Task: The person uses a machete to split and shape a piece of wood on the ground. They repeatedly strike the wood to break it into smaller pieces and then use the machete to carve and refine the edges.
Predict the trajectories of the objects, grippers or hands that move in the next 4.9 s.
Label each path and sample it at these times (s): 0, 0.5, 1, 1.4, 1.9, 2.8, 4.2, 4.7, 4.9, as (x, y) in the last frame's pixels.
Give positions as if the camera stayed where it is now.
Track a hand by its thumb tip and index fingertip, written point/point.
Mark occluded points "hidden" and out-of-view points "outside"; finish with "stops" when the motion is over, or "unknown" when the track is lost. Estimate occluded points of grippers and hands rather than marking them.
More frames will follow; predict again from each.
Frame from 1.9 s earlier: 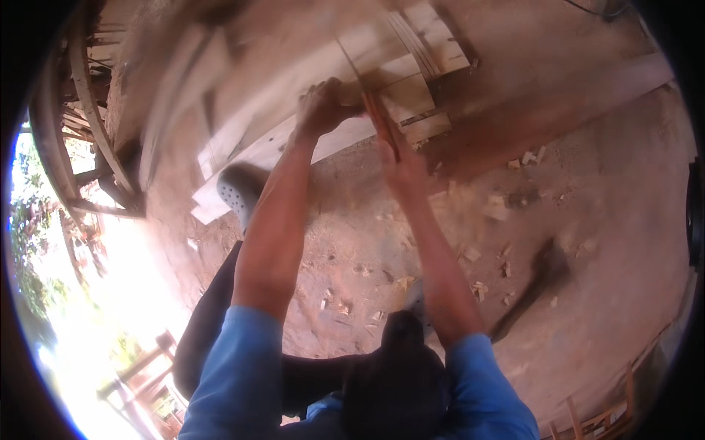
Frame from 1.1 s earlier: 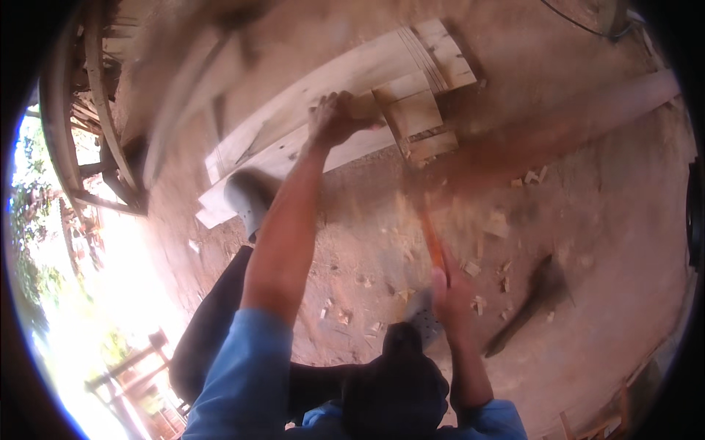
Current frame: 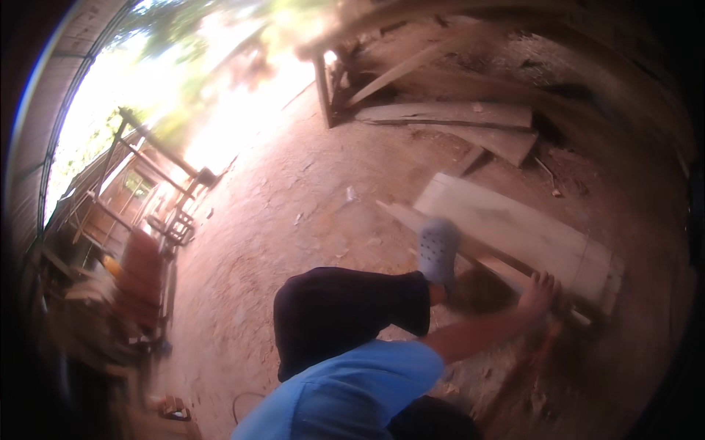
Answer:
hand saw with orange handle: (548, 343) (558, 318) (534, 355) (562, 307) (559, 309) (535, 364) (561, 334) (543, 355) (546, 353)
pale wooden plank with tenon ends: (490, 262) (500, 273) (510, 267) (508, 265) (506, 270) (500, 269) (507, 272) (512, 271) (514, 271)
left hand: (545, 301)/(554, 279) (543, 302)/(543, 294) (545, 299)/(545, 282) (549, 293)/(549, 276) (548, 302)/(548, 282) (550, 295)/(551, 273) (547, 309)/(545, 285) stops
right hand: (532, 341)/(545, 329) (532, 351)/(549, 339) (491, 404)/(512, 392) (544, 335)/(556, 324) (533, 342)/(548, 333) (519, 380)/(538, 370) (542, 366)/(554, 360) (517, 386)/(530, 379) (518, 386)/(530, 378)

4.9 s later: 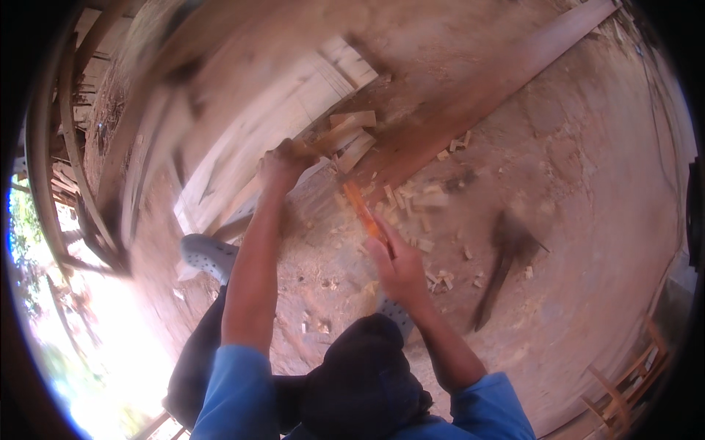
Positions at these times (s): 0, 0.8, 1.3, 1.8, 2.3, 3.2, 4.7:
hand saw with orange handle: (350, 189) (326, 194) (312, 169) (319, 175) (316, 168) (310, 158) (325, 176)
left hand: (318, 158)/(294, 153) (314, 173)/(296, 157) (312, 172)/(298, 157) (311, 167)/(295, 153) (309, 168)/(298, 151) (306, 167)/(295, 151) (311, 164)/(292, 151)
right hand: (370, 242)/(378, 215) (345, 256)/(358, 224) (333, 233)/(345, 206) (334, 226)/(344, 199) (334, 221)/(345, 198) (332, 222)/(345, 193) (341, 222)/(350, 198)

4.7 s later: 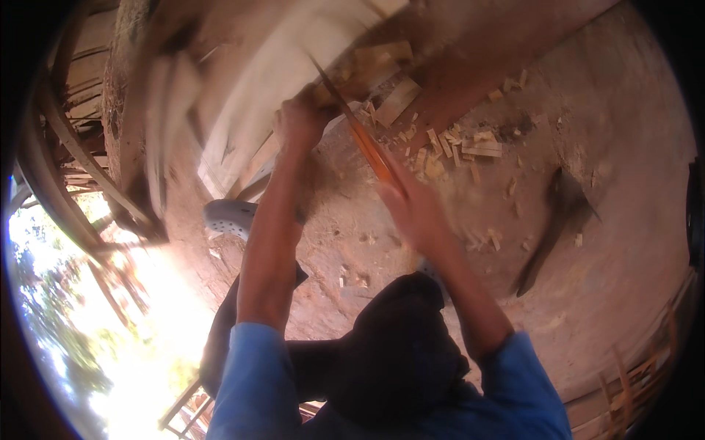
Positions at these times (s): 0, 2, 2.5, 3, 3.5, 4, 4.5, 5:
hand saw with orange handle: (355, 123) (398, 110) (400, 145) (387, 131) (363, 94) (366, 102) (359, 89) (391, 130)
right hand: (377, 178)/(387, 147) (429, 196)/(430, 168) (445, 200)/(441, 179) (414, 150)/(416, 137) (398, 123)/(396, 106) (399, 132)/(403, 108) (389, 110)/(389, 99) (423, 160)/(426, 145)

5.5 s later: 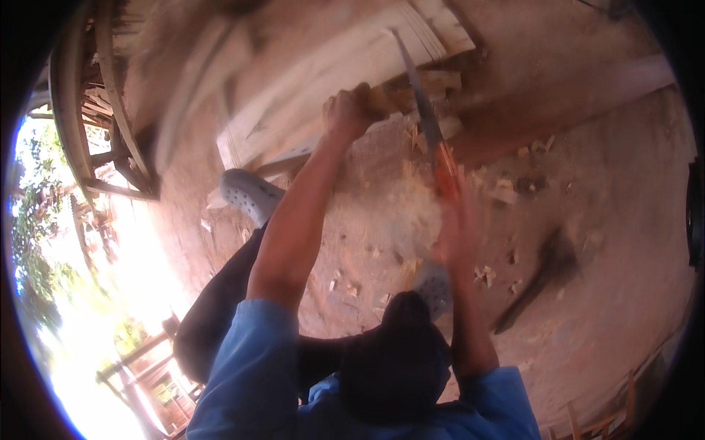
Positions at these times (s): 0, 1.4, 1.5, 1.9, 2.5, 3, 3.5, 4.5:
hand saw with orange handle: (435, 137) (423, 100) (441, 116) (429, 162) (429, 166) (491, 180) (529, 221) (506, 248)
pale wooden plank with tenon ends: (314, 137) (316, 141) (317, 138) (316, 138) (310, 142) (315, 135) (313, 147) (294, 143)
left hand: (387, 116)/(365, 96) (390, 122)/(369, 103) (392, 121)/(369, 100) (389, 123)/(369, 102) (385, 116)/(366, 98) (393, 117)/(371, 94) (339, 149)/(341, 116) (305, 148)/(304, 125)
right hand: (445, 193)/(461, 163) (438, 173)/(459, 138) (463, 174)/(476, 150) (452, 196)/(452, 186) (442, 230)/(451, 194) (491, 230)/(507, 200) (522, 237)/(539, 213) (492, 237)/(510, 199)

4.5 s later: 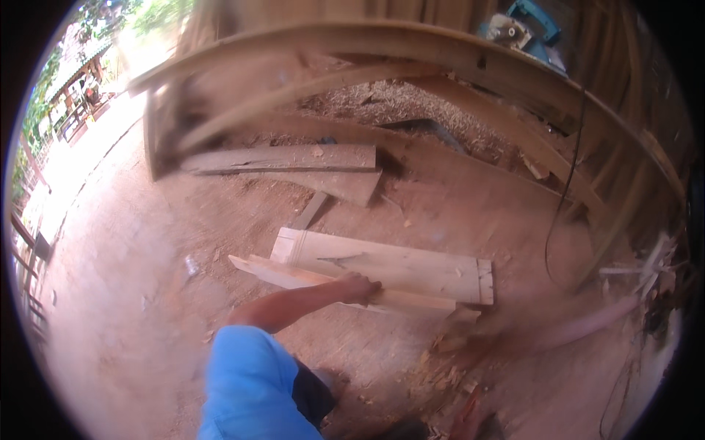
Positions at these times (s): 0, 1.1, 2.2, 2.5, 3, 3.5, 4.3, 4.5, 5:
hand saw with orange handle: (467, 416) hidden (460, 410) (464, 410) (470, 399) (507, 353) (583, 116) (564, 91) (550, 387)
pale wooden plank with tenon ends: (347, 291) (401, 66) (370, 18) stops
wide wooden plank with dark knot: (386, 264) (386, 264) (386, 264) (386, 264) (383, 273) (382, 276) (386, 277) (386, 278) (381, 281)
left hand: (368, 306)/(374, 289) (376, 62)/(392, 43) (420, 57)/(395, 22) (397, 271)/(391, 237) (381, 287)/(391, 245) (387, 279)/(391, 247) (394, 283)/(394, 256) (397, 281)/(393, 258) (392, 292)/(385, 272)
right hand: (459, 409)/(479, 389) (505, 284)/(526, 237) (457, 402)/(476, 385) (453, 416)/(470, 400) (454, 415)/(469, 405) (466, 396)/(476, 387) (617, 185)/(621, 139) (609, 150)/(606, 100) (543, 414)/(543, 409)

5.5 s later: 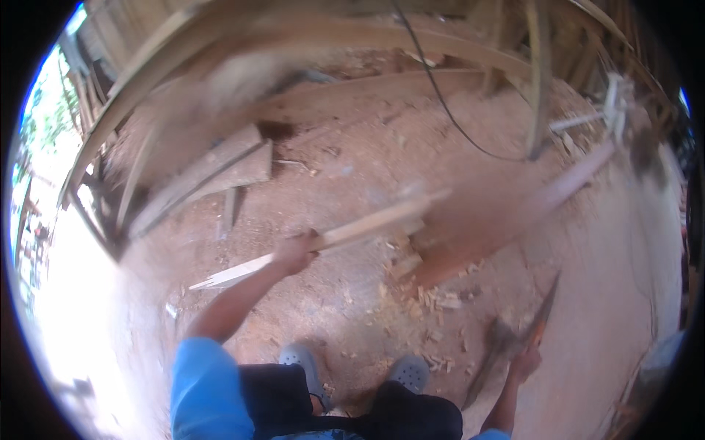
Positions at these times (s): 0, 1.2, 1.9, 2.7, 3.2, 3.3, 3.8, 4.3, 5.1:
wide wooden plank with dark knot: (319, 242) (340, 278) (341, 270) (329, 300) (327, 291) (328, 289) (336, 289) (330, 293) (319, 289)
dark hatchet with wooden handle: (489, 357) (496, 358) (497, 356) (499, 353) (500, 331) (496, 324) (464, 306) (463, 275) (438, 262)
left hand: (318, 255)/(313, 237) (327, 281)/(331, 258) (330, 273)/(334, 250) (313, 309)/(316, 286) (310, 303)/(313, 280) (310, 304)/(312, 282) (348, 300)/(345, 280) (375, 281)/(359, 264) (377, 276)/(361, 261)
right hand: (526, 348)/(539, 335) (481, 366)/(490, 363) (481, 366)/(491, 363) (486, 366)/(496, 365) (482, 346)/(482, 343) (476, 338)/(476, 337) (452, 321)/(457, 307) (464, 278)/(471, 263) (453, 263)/(466, 242)

